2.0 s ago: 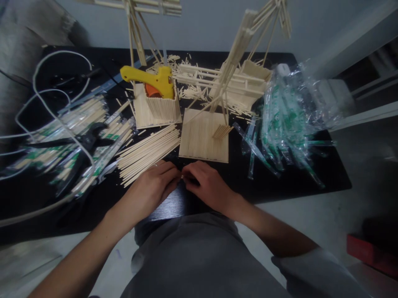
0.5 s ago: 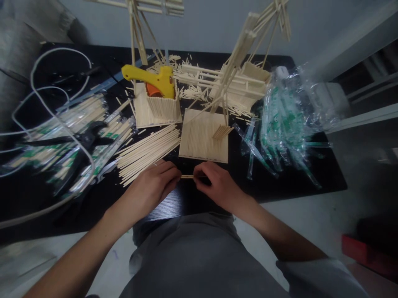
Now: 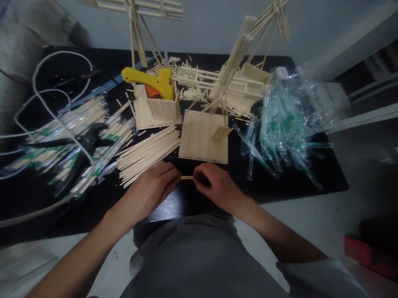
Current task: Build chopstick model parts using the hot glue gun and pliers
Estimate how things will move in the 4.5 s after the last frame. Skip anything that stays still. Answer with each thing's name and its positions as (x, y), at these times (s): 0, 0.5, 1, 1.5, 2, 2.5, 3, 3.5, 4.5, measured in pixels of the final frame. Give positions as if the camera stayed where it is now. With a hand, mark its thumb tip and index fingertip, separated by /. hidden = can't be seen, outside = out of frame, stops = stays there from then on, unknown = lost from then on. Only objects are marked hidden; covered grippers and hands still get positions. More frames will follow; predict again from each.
left hand: (178, 179)/(181, 182) (178, 178)/(181, 182) (178, 178)/(179, 183) (174, 179)/(176, 181) (174, 178)/(176, 181) (172, 179)/(174, 177) (170, 178)/(171, 178) (170, 179)/(171, 179) (176, 180)/(174, 178)
right hand: (198, 179)/(195, 182) (197, 179)/(195, 181) (187, 179)/(184, 182) (187, 180)/(184, 182) (186, 179)/(184, 183) (193, 179)/(190, 175) (192, 182)/(194, 180) (192, 181)/(193, 181) (191, 181)/(189, 180)

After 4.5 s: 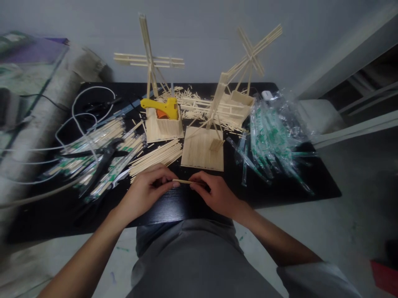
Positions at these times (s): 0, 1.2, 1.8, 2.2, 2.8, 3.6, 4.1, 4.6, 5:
longer wooden chopstick piece: (185, 182) (197, 176) (192, 181) (189, 188) (195, 184) (194, 178) (190, 187) stops
short wooden chopstick piece: hidden (194, 173) (189, 174) (185, 185) (192, 181) (191, 176) (188, 187) stops
left hand: (179, 183)/(177, 182) (175, 189)/(171, 191) (194, 214)/(191, 219) (179, 188)/(180, 187) (172, 176)/(167, 172) (163, 173)/(168, 173) (186, 178)/(185, 181) stops
right hand: (191, 184)/(190, 185) (198, 180)/(197, 184) (195, 185)/(192, 189) (192, 195)/(190, 201) (197, 189)/(195, 195) (194, 186)/(194, 188) (190, 193)/(190, 195) stops

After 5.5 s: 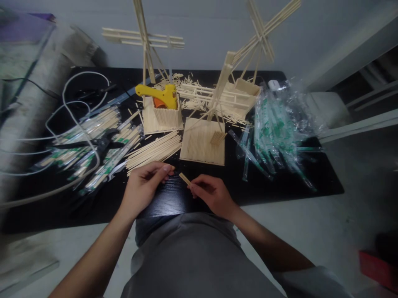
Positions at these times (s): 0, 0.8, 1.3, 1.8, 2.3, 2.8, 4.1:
left hand: (173, 167)/(173, 170) (153, 170)/(151, 170) (153, 168)/(150, 171) (152, 170)/(151, 173) (152, 171)/(151, 173) (151, 171)/(150, 174) (175, 179)/(175, 176)
right hand: (188, 187)/(188, 190) (191, 187)/(190, 168) (190, 188)/(191, 165) (186, 186)/(187, 165) (184, 185)/(187, 166) (184, 186)/(187, 166) (183, 187)/(185, 183)

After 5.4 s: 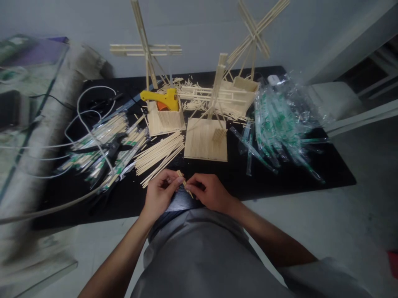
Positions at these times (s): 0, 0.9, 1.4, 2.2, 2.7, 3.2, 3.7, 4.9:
longer wooden chopstick piece: (185, 185) (177, 177) (177, 175) (186, 169) (184, 169) (181, 172) stops
short wooden chopstick piece: (182, 179) (173, 173) (173, 174) (172, 174) (177, 172) (182, 170) stops
left hand: (184, 178)/(180, 181) (185, 180)/(180, 188) (184, 180)/(180, 188) (175, 175)/(179, 185) (184, 173)/(174, 185) stops
right hand: (185, 187)/(187, 191) (187, 186)/(189, 194) (189, 183)/(191, 192) (191, 178)/(187, 180) (190, 180)/(188, 182) (188, 183)/(186, 184) (188, 184)/(187, 189) (189, 182)/(189, 189)

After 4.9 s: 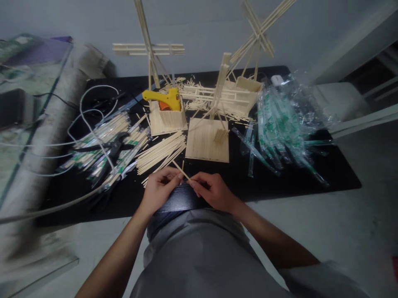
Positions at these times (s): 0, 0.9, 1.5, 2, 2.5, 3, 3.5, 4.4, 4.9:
longer wooden chopstick piece: (183, 172) (181, 173) (191, 176) stops
left hand: (184, 174)/(183, 177) (185, 176)/(179, 162) (187, 177)/(188, 178) (188, 182)/(192, 182) (185, 181)/(190, 182) (189, 180)/(188, 183) (186, 181)/(193, 180) (186, 182)/(193, 180) (186, 182)/(191, 177)
right hand: (190, 182)/(190, 189) (190, 182)/(189, 190) (198, 169)/(200, 181) (201, 167)/(204, 180) (201, 169)/(202, 180) (200, 169)/(202, 181) (202, 167)/(204, 179) stops

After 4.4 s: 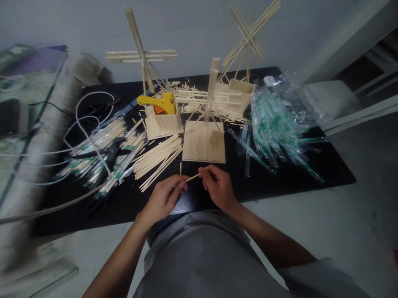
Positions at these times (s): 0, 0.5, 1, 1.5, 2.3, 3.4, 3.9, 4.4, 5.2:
longer wooden chopstick piece: (190, 179) (189, 178) (199, 181) (199, 178) stops
right hand: (199, 167)/(201, 180) (200, 167)/(203, 179) (190, 179)/(197, 194) (193, 175)/(200, 193) (193, 175)/(201, 193) (194, 173)/(202, 193) (196, 171)/(204, 191) stops

